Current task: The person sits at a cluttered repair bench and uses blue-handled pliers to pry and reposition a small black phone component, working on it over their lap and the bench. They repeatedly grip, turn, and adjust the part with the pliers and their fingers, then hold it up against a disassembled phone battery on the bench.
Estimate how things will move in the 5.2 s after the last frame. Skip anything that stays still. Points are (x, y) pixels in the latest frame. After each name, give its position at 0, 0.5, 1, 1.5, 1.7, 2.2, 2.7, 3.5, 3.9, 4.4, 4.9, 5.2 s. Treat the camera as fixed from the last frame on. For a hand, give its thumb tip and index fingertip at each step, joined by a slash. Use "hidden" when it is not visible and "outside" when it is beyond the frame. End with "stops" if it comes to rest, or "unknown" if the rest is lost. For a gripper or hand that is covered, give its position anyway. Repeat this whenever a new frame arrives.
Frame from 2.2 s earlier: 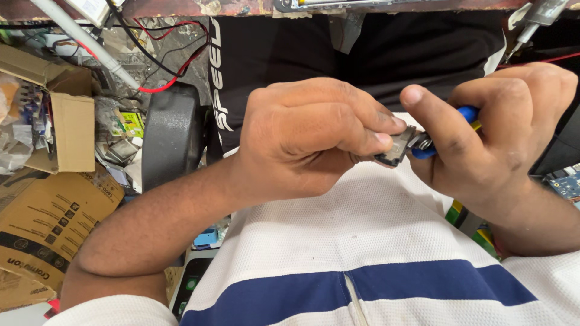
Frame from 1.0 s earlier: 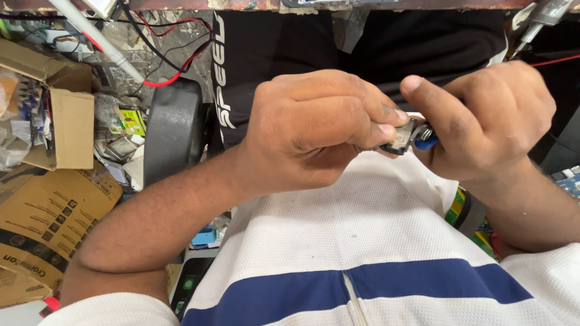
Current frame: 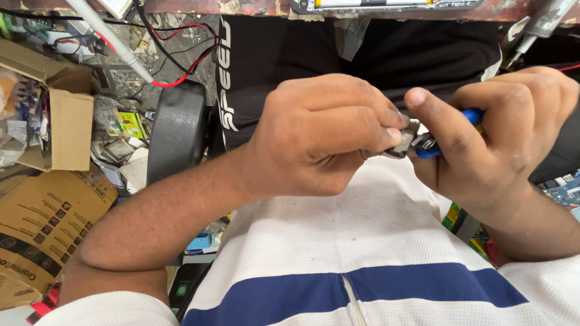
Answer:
blue-handled pliers: (433, 141) (425, 144) (419, 138) (457, 149) (500, 151) (500, 145) (516, 137) (451, 121) (409, 146) (402, 148) (398, 150) (393, 148)
small black phone component: (404, 140) (401, 142) (398, 131) (417, 190) (416, 186) (409, 153) (412, 131) (388, 106) (379, 102) (384, 117) (381, 125) (379, 124)
left hand: (382, 136)/(385, 140) (377, 136)/(387, 136) (366, 128)/(374, 132) (394, 180)/(375, 192) (391, 174)/(359, 195) (385, 162)/(353, 177) (408, 155)/(404, 108) (373, 118)/(369, 103) (364, 112)/(360, 94) (373, 126)/(372, 107) (372, 130)/(369, 110) (369, 126)/(367, 110)
right hand: (405, 130)/(413, 93) (395, 130)/(407, 99) (401, 104)/(408, 88) (433, 112)/(448, 126) (451, 94)/(503, 85) (436, 180)/(478, 118) (415, 147)/(483, 100) (423, 120)/(449, 68) (373, 142)/(398, 81) (363, 147)/(383, 90) (355, 149)/(379, 95) (351, 142)/(376, 94)

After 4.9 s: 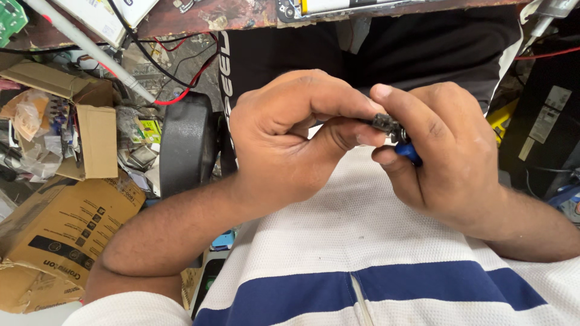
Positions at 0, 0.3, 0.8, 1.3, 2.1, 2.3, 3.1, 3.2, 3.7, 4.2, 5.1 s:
blue-handled pliers: (405, 146) (400, 144) (455, 110) (413, 143) (464, 119) (501, 103) (406, 133) (427, 123) (408, 104) (488, 160) (481, 91)
small black phone component: (383, 123) (381, 122) (376, 105) (387, 116) (386, 110) (386, 103) (374, 110) (369, 107) (371, 119) (370, 126) (400, 106)
left hand: (374, 128)/(371, 109) (372, 125)/(368, 109) (364, 113)/(360, 100) (380, 126)/(372, 107) (377, 121)/(373, 107) (375, 110)/(376, 104) (366, 118)/(361, 109) (363, 114)/(360, 108) (357, 123)/(362, 116) (356, 128)/(360, 122) (390, 132)/(387, 113)
right hand: (362, 147)/(381, 91) (358, 139)/(378, 90) (402, 126)/(416, 68) (368, 156)/(387, 77) (425, 124)/(463, 54) (447, 113)/(464, 55) (364, 134)/(396, 71) (375, 127)/(405, 65) (385, 113)/(407, 58) (404, 153)/(445, 120) (430, 106)/(463, 64)

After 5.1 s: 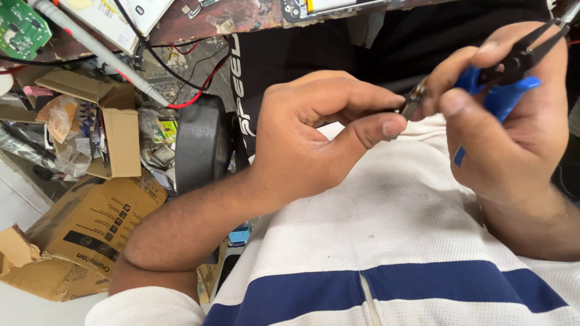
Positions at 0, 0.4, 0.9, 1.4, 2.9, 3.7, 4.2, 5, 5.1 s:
blue-handled pliers: (500, 83) (505, 79) (526, 73) (459, 116) (518, 79) (485, 174) (447, 70) outside outside
small black phone component: (412, 101) (419, 105) (428, 100) (428, 82) (419, 95) (427, 110) outside hidden hidden
left hand: (401, 128)/(398, 109) (419, 133)/(413, 91) (416, 125)/(413, 97) (399, 114)/(397, 93) (392, 114)/(409, 92) (410, 134)/(416, 85) outside outside outside
right hand: (445, 101)/(480, 56) (435, 100)/(492, 54) (456, 93)/(520, 49) (426, 120)/(437, 87) (465, 103)/(490, 71) (429, 123)/(474, 168) (386, 53)/(438, 34) outside outside

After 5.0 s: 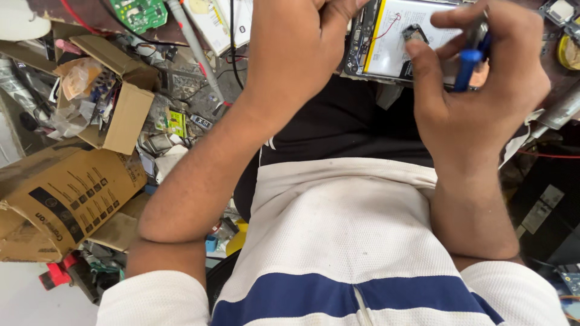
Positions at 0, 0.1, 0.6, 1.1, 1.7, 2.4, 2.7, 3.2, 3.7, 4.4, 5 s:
blue-handled pliers: (472, 54) (455, 34) (424, 91) (373, 135) (374, 139) (393, 92) (379, 97) (378, 92) (499, 100) (477, 97) (491, 96)
disassembled phone with battery: (426, 43) (426, 43) (426, 43) (426, 43) (426, 43) (426, 43) (426, 43) (426, 43) (448, 26) (460, 24) (449, 32)
left hand: outside/(345, 4) outside outside/(359, 6) (387, 1)/(370, 14) (384, 12)/(367, 23) (374, 29)/outside (372, 25)/outside (373, 12)/outside (343, 30)/outside (333, 27)/outside (344, 34)/outside
right hand: (422, 56)/(460, 27) (408, 41)/(445, 10) (402, 79)/(418, 70) (368, 88)/(370, 104) (369, 90)/(373, 107) (410, 88)/(397, 65) (398, 92)/(384, 69) (392, 87)/(381, 70) (489, 69)/(511, 47) (481, 56)/(496, 44) (476, 62)/(508, 49)

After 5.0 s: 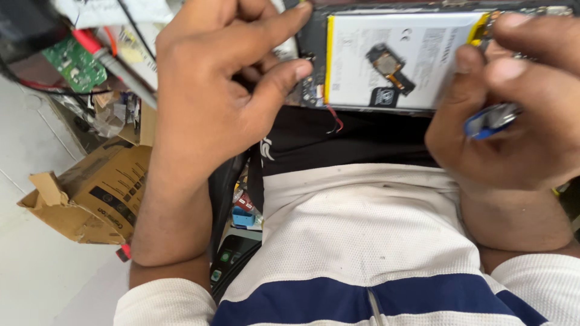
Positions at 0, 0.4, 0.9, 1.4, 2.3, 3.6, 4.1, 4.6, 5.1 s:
blue-handled pliers: (491, 120) (560, 107) (515, 33) (488, 47) (434, 74) (495, 52) (555, 68) (565, 265) (527, 166)
small black phone component: hidden hidden hidden hidden hidden hidden (394, 61) (433, 219) (399, 198)
disassembled phone with battery: (417, 60) (454, 35) outside (485, 4) (432, 4) (434, 50) stops
left hand: (301, 60)/(298, 20) (335, 70)/(311, 58) (337, 67)/(331, 75) (329, 80)/(316, 98) (343, 71)/(319, 98) (330, 84)/(314, 99) (346, 94)/(316, 97) (399, 236)/(434, 205) (371, 225)/(394, 190)
right hand: (478, 69)/(509, 67) (523, 43)/(536, 23) (457, 45)/(460, 2) (493, 67)/(506, 23) (380, 73)/(381, 36) (414, 54)/(468, 23) (420, 89)/(531, 57) (480, 243)/outside outside/(537, 130)

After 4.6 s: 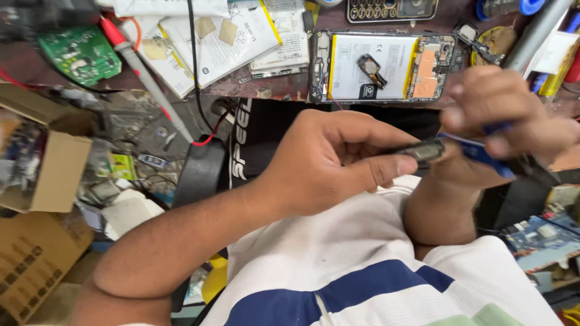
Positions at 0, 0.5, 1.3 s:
blue-handled pliers: (497, 154) (450, 127) (400, 172)
small black phone component: (421, 151) (398, 141) (371, 156)
left hand: (405, 166)/(416, 148) (385, 164)/(389, 142) (359, 167)/(364, 154)
right hand: (452, 158)/(494, 132) (501, 114)/(450, 103) (397, 184)/(380, 135)

